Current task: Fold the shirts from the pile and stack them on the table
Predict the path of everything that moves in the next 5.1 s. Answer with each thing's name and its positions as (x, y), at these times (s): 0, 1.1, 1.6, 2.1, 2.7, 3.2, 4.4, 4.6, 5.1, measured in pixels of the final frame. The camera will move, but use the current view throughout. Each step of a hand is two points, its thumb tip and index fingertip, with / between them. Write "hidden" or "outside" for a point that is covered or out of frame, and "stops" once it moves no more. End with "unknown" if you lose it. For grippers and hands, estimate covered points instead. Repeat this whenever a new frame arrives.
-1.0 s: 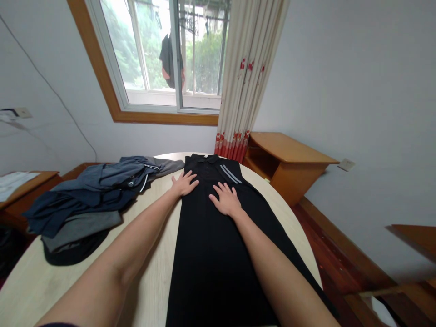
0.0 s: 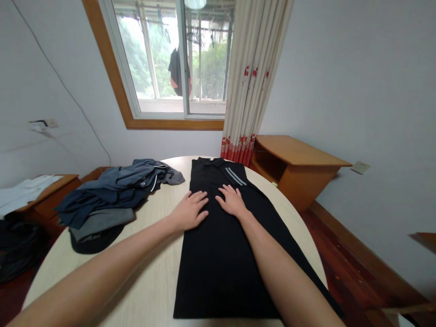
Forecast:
black polo shirt: (221, 223) (226, 208) (228, 198) (229, 198) (216, 225) (215, 225) (214, 225) (213, 223) (214, 218)
left hand: (205, 209)/(207, 199) (220, 300)/(224, 253) (212, 273)/(223, 255) (208, 265)/(219, 247) (205, 297)/(217, 274) (197, 251)/(204, 241) (197, 254)/(203, 246) (203, 261)/(209, 252) (231, 289)/(237, 285)
right hand: (216, 196)/(218, 188) (185, 180)/(191, 172) unknown

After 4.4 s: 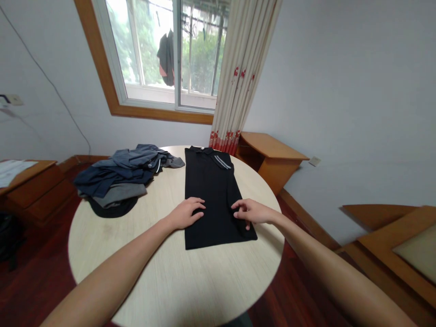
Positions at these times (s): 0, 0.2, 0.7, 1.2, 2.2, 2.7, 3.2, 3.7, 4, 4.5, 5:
black polo shirt: (215, 193) (214, 193) (213, 191) (211, 192) (208, 194) (208, 197) (208, 193) (210, 195) (210, 198) (209, 208) (210, 212)
left hand: (203, 213)/(206, 209) (209, 216)/(212, 212) (228, 231)/(231, 230) (231, 231)/(232, 230) (230, 244)/(224, 242) unknown
right hand: (233, 218)/(231, 212) (232, 208)/(232, 208) unknown

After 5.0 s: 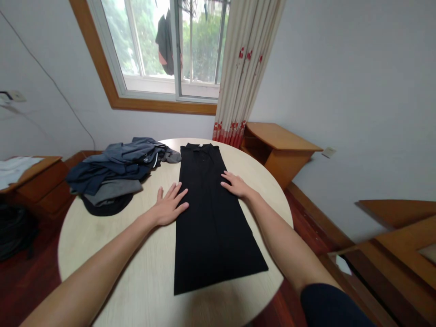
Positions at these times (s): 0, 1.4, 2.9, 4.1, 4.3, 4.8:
black polo shirt: (210, 211) (207, 211) (210, 222) (210, 217) (210, 219) (208, 221)
left hand: (187, 204)/(188, 192) (185, 234)/(197, 241) (177, 187)/(173, 186) (175, 179)/(174, 170) (174, 183)/(175, 173) (195, 198)/(197, 185)
right hand: (221, 184)/(221, 176) (240, 228)/(235, 235) (221, 181)/(220, 179) (226, 176)/(222, 170) (225, 179)/(219, 174) (203, 193)/(199, 181)

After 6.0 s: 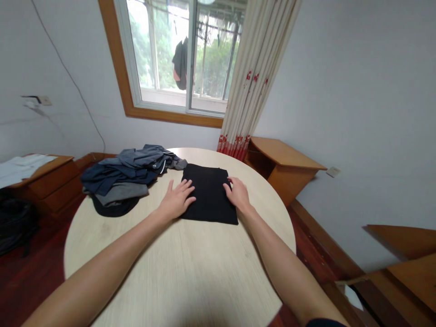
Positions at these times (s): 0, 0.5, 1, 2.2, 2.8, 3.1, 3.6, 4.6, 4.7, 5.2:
left hand: (195, 198)/(196, 187) (192, 204)/(191, 191) (175, 202)/(188, 196) (192, 195)/(189, 182) (197, 197)/(189, 177) (193, 198)/(192, 179) (191, 189)/(184, 170) (187, 199)/(182, 185) (187, 205)/(185, 191) (188, 203)/(184, 192)
right hand: (223, 185)/(224, 179) (209, 198)/(211, 187) (235, 205)/(226, 190) (231, 191)/(231, 180) (228, 195)/(228, 182) (228, 194)/(230, 193) (229, 192)/(234, 196) (232, 195)/(235, 193) (233, 197)/(234, 192) (233, 199)/(231, 190)

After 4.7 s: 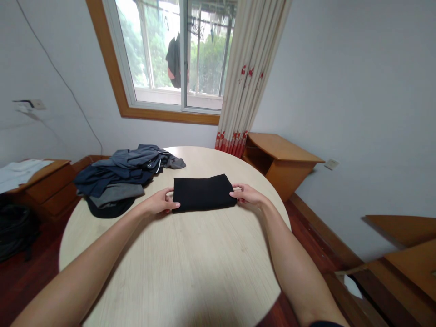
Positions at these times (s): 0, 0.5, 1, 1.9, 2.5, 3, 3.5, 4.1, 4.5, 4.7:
black polo shirt: (204, 193) (204, 194) (204, 200) (204, 202) (202, 193) (225, 175) (251, 172) stops
left hand: (182, 205)/(180, 191) (183, 203)/(180, 192) (181, 213)/(175, 203) (191, 200)/(185, 187) (181, 200)/(179, 185) (173, 195)/(173, 188) (174, 194)/(173, 189) (139, 173)/(142, 170) (133, 170)/(133, 162) (163, 180)/(166, 167)
right hand: (228, 195)/(229, 189) (229, 196)/(227, 188) (231, 201)/(232, 187) (219, 185)/(222, 181) (211, 195)/(211, 182) (228, 183)/(231, 177) (246, 174)/(252, 173) (213, 191)/(215, 187) (214, 192)/(216, 187) (212, 188)/(212, 183)

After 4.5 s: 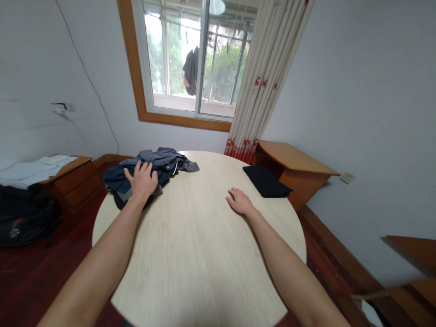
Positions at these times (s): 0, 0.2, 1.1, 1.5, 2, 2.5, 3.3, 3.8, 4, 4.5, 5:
blue-gray polo shirt with white trim: (157, 159) (157, 159) (215, 219) (219, 219) (222, 226) (220, 240) (219, 230) (219, 232) (220, 233) (222, 200) (223, 210)
left hand: (155, 171)/(155, 163) (183, 182)/(186, 170) (202, 203)/(204, 195) (195, 193)/(197, 194) (194, 184)/(193, 187) (208, 217)/(214, 197) (194, 188)/(193, 180) (200, 206)/(203, 193) (201, 206)/(202, 202) (165, 170)/(164, 169) (200, 198)/(201, 197)
right hand: (227, 197)/(228, 192) (226, 193)/(225, 188) (223, 202)/(219, 195) (233, 195)/(230, 193) (227, 196)/(224, 195) unknown

